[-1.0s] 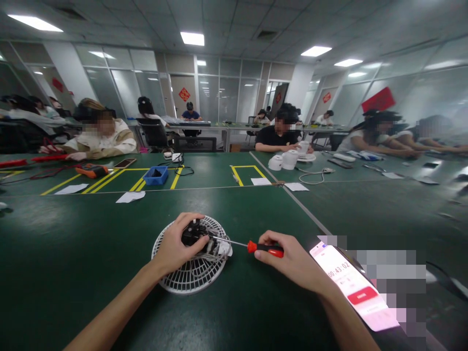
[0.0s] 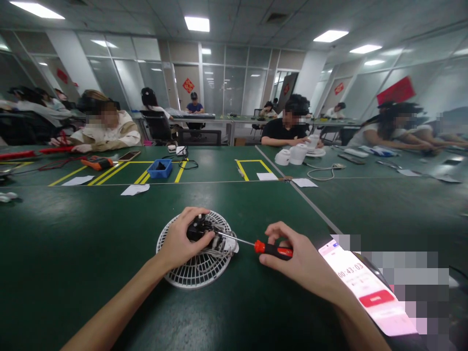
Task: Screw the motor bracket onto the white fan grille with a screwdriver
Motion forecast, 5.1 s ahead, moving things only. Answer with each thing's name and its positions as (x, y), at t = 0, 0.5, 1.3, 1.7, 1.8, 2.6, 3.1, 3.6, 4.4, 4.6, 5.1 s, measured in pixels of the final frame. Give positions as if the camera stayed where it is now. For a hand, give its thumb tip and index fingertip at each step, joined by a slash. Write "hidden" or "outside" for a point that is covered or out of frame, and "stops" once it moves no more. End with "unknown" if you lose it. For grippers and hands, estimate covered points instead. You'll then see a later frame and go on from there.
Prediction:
red and black screwdriver: (260, 247) (261, 246) (258, 249) (259, 249) (257, 249) (260, 245) (260, 233) (259, 234) (259, 230) (260, 233) (264, 234)
right hand: (262, 255)/(265, 241) (264, 242)/(266, 255) (261, 245)/(259, 247) (259, 257)/(267, 252) (259, 254)/(264, 253) (265, 242)/(267, 235) (267, 227)/(275, 218) (279, 218)/(279, 227) (277, 219)/(286, 219) (277, 220)/(281, 226) (268, 225)/(274, 228)

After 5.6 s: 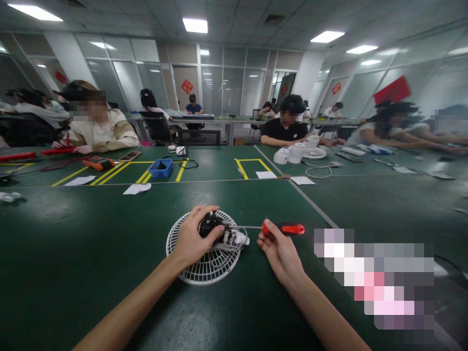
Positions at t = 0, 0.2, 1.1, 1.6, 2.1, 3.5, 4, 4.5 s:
right hand: (263, 219)/(265, 225) (264, 220)/(266, 225) (267, 218)/(267, 223) (266, 226)/(273, 213) (266, 219)/(270, 219) (264, 218)/(266, 222) (264, 225)/(271, 218) (264, 221)/(271, 219)

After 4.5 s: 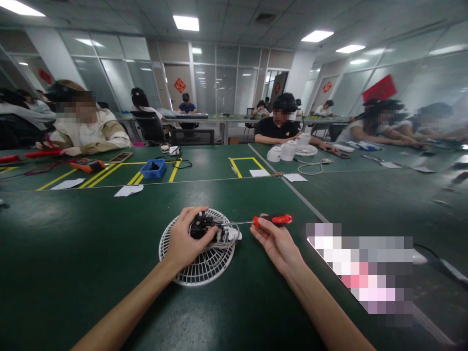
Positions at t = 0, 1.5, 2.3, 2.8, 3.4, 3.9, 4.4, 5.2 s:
right hand: (256, 218)/(263, 216) (260, 221)/(266, 215) (261, 214)/(267, 214) (260, 219)/(268, 213) (260, 220)/(271, 211) (262, 215)/(266, 219) (264, 219)/(271, 216) (265, 222)/(272, 213)

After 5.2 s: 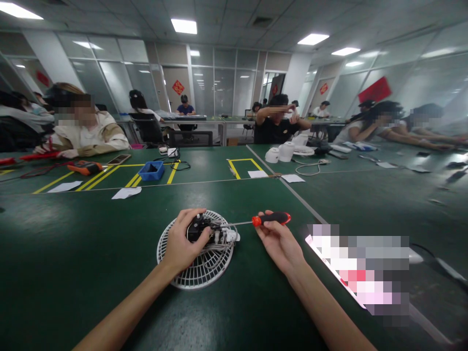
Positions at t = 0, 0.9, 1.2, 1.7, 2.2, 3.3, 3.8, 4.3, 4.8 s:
right hand: (263, 223)/(270, 214) (263, 219)/(268, 213) (263, 224)/(270, 214) (262, 215)/(265, 219) (265, 226)/(272, 217) (261, 220)/(266, 218) (267, 215)/(267, 215) (266, 221)/(271, 213) (267, 213)/(267, 217)

